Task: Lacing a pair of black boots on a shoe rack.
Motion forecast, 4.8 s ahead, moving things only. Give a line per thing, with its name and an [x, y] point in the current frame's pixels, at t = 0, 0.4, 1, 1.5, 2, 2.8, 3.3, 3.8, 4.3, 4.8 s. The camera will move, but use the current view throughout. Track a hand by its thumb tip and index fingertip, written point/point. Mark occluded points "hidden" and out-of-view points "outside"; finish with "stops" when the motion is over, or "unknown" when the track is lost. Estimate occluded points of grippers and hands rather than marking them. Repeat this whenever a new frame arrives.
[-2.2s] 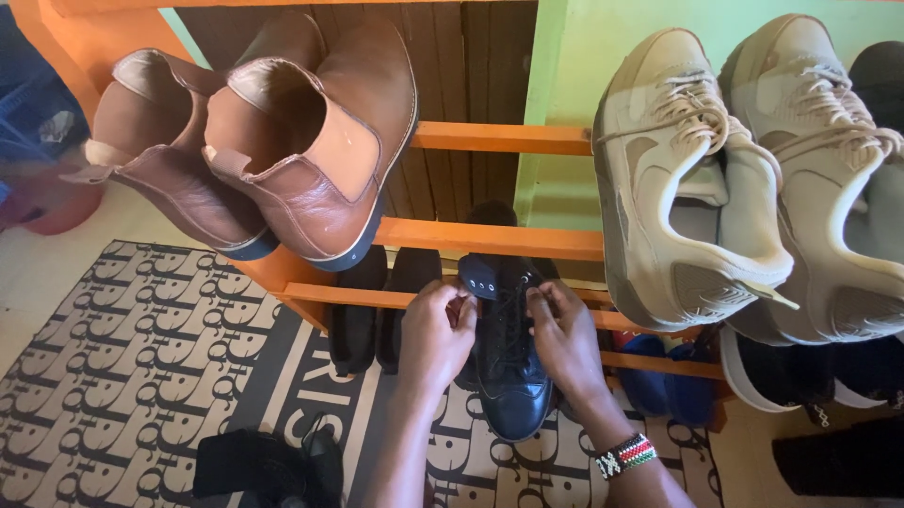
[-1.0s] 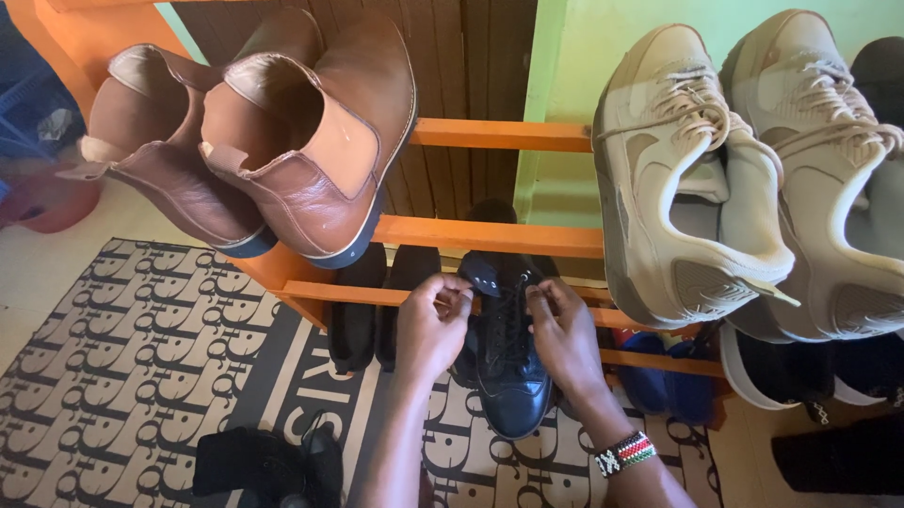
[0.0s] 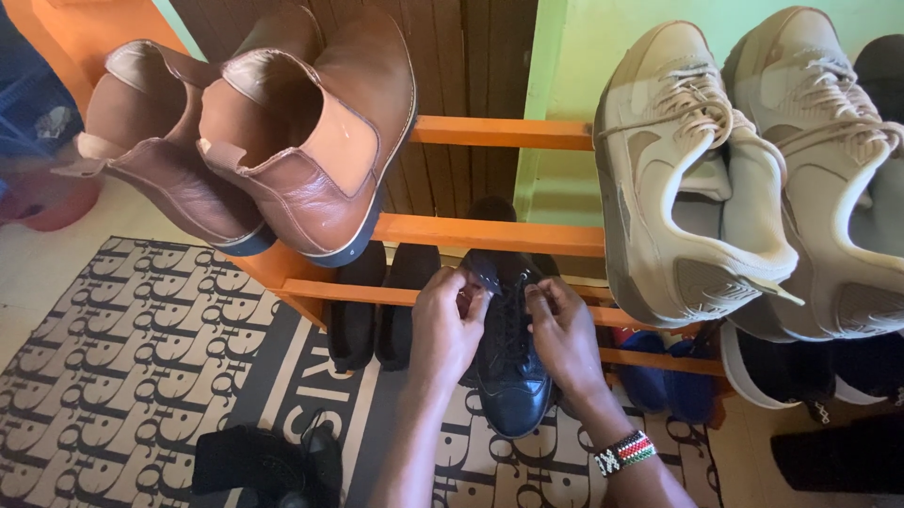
left hand: [487, 292]/[480, 284] [494, 295]/[482, 278] [498, 290]/[483, 261] [500, 295]/[493, 266] [487, 285]/[479, 255] [506, 308]/[496, 280] [489, 300]/[491, 294] [518, 306]/[500, 292] [504, 292]/[497, 289] [511, 285]/[498, 288]
right hand: [530, 288]/[527, 304] [525, 288]/[530, 289] [517, 299]/[509, 267] [512, 290]/[513, 282] [552, 278]/[555, 269] [584, 289]/[573, 279] [562, 285]/[549, 287] [536, 300]/[529, 283] stops

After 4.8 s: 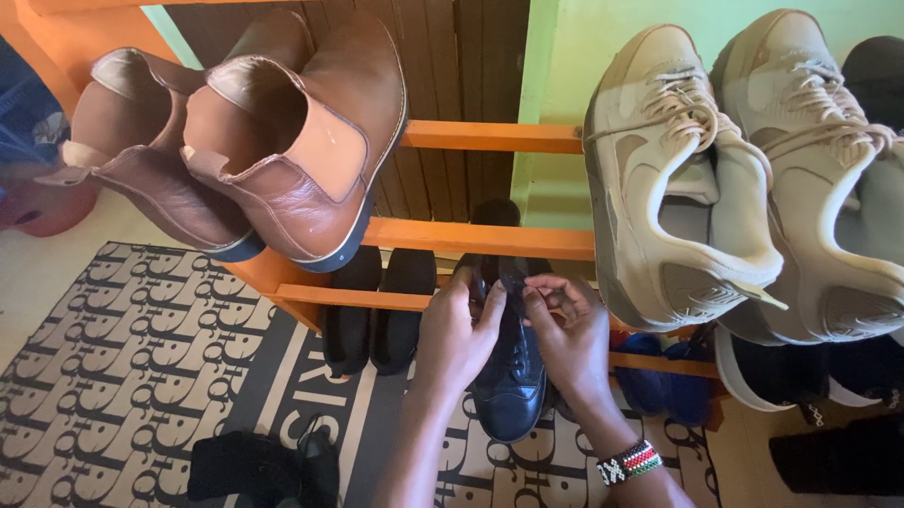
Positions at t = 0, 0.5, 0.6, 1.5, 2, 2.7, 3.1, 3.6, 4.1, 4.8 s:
black lace-up boot: [508, 349] [507, 347] [505, 347] [513, 351] [511, 345] outside [446, 460] [514, 436] [537, 479] [563, 491]
left hand: [502, 287]/[490, 290] [506, 287]/[488, 283] [500, 288]/[491, 288] [523, 291]/[504, 292] [484, 281]/[485, 282] [503, 425]/[513, 412] [541, 440]/[557, 428] [483, 424]/[441, 412] [458, 441]/[460, 410] [484, 450]/[470, 415]
right hand: [526, 296]/[526, 284] [528, 296]/[526, 281] [528, 294]/[526, 282] [526, 298]/[521, 285] [547, 293]/[544, 304] [517, 496]/[530, 449] [521, 494]/[516, 484] outside/[515, 490] outside/[545, 500] outside

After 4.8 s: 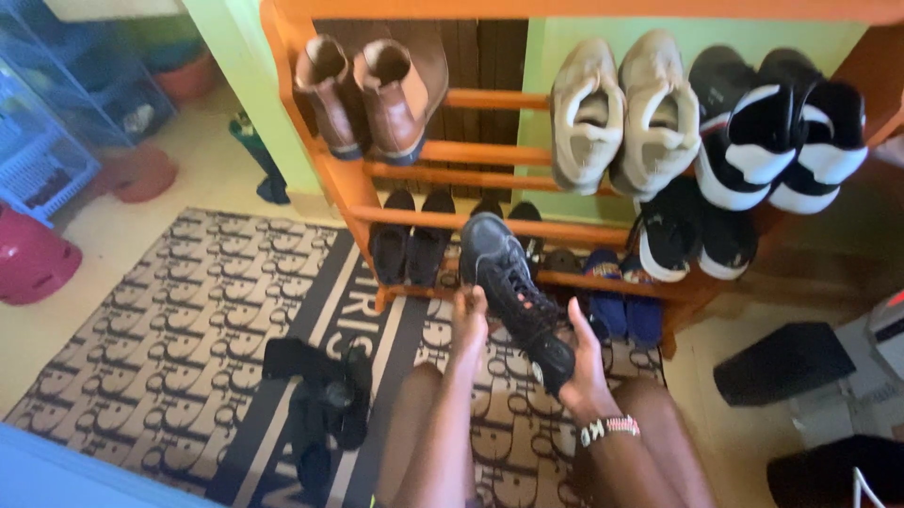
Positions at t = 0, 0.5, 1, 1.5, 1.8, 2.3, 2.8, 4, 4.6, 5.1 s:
black lace-up boot: [523, 301] [503, 285] [531, 296] [520, 303] [508, 289] [503, 287] [490, 279] [515, 287] [514, 288] [494, 289]
left hand: [477, 287]/[469, 281] [473, 280]/[466, 273] [497, 290]/[493, 278] [483, 295]/[481, 279] [478, 291]/[479, 279] [468, 293]/[473, 283] [462, 290]/[469, 283] [498, 303]/[485, 280] [543, 335]/[497, 301] [505, 342]/[486, 298]
right hand: [573, 297]/[526, 299] [548, 315]/[537, 318] [547, 334]/[555, 341] [532, 346]/[528, 346] [538, 337]/[537, 343] [561, 309]/[547, 318] [529, 333]/[522, 328] [565, 311]/[540, 307] [562, 307]/[530, 301] [534, 311]/[505, 305]

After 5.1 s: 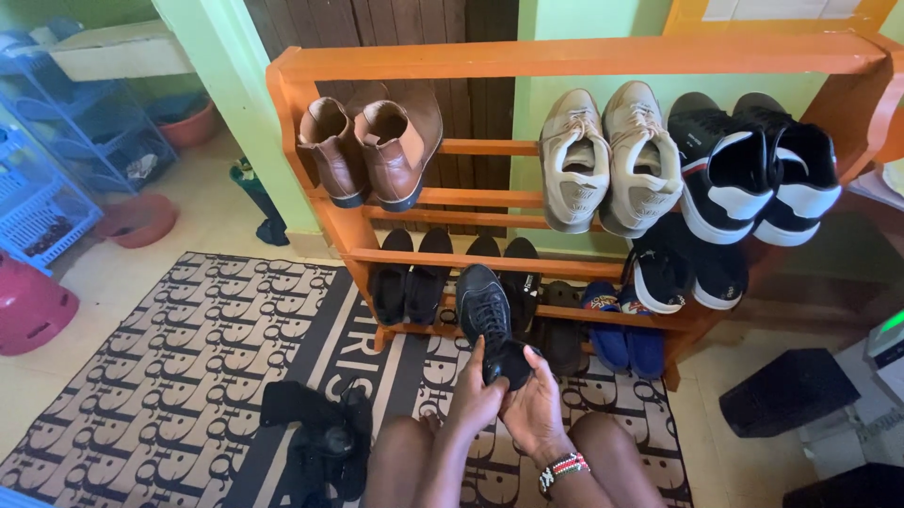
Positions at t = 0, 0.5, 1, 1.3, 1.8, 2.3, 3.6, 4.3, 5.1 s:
black lace-up boot: [492, 327] [496, 328] [470, 293] [464, 253] [476, 160] [452, 156] [453, 143] stops
left hand: [504, 382]/[485, 336] [507, 394]/[479, 338] [481, 347]/[465, 312] [465, 294]/[466, 265] [465, 213]/[463, 176] [421, 142]/[424, 119] [359, 303]/[359, 297] [287, 400]/[283, 392] [336, 428]/[327, 444]
right hand: [532, 349]/[503, 344] [535, 347]/[509, 338] [514, 317]/[487, 308] [512, 264]/[478, 257] [514, 174]/[492, 165] [475, 159]/[481, 144] [369, 317]/[366, 311] [354, 367]/[355, 352] [319, 389]/[329, 371]

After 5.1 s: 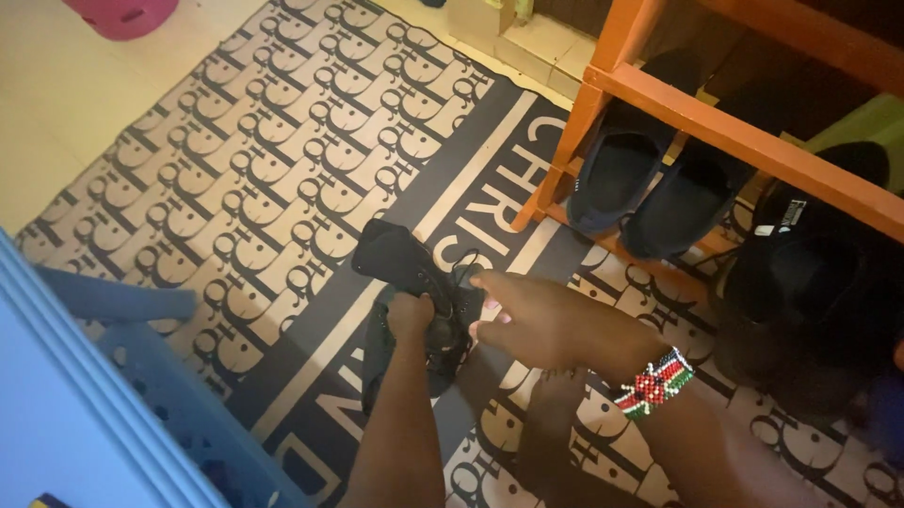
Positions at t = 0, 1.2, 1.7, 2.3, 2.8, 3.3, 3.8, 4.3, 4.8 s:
black lace-up boot: [412, 279] outside outside outside outside outside outside outside outside
left hand: [426, 296]/[409, 305] [867, 447]/[851, 447] outside [901, 264]/outside outside outside outside outside outside/[876, 226]
right hand: [473, 330]/[484, 285] [849, 423]/[840, 399] outside outside outside outside outside outside outside

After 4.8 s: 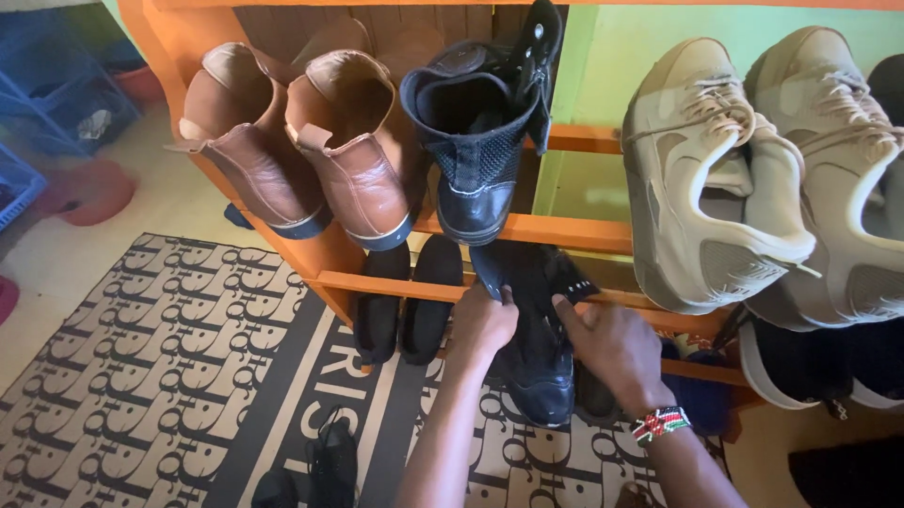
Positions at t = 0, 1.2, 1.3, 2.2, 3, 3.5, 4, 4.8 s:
black lace-up boot: [533, 332] [526, 322] [526, 322] [532, 301] stops
black shoelace: [336, 421] [336, 421] [336, 421] [336, 421] [336, 421] [317, 438] [365, 424] [539, 419]
left hand: [508, 291]/[501, 302] [515, 301]/[507, 280] [519, 298]/[510, 284] [440, 328]/[451, 321] [329, 478]/[333, 478] [368, 480]/[346, 475] [370, 427]/[372, 421] [536, 381]/[536, 376]
right hand: [558, 312]/[589, 347] [560, 308]/[571, 303] [555, 302]/[563, 300] [459, 357]/[454, 340] [386, 465]/[388, 439] [416, 454]/[411, 423] [404, 457]/[404, 421] [543, 438]/[541, 443]

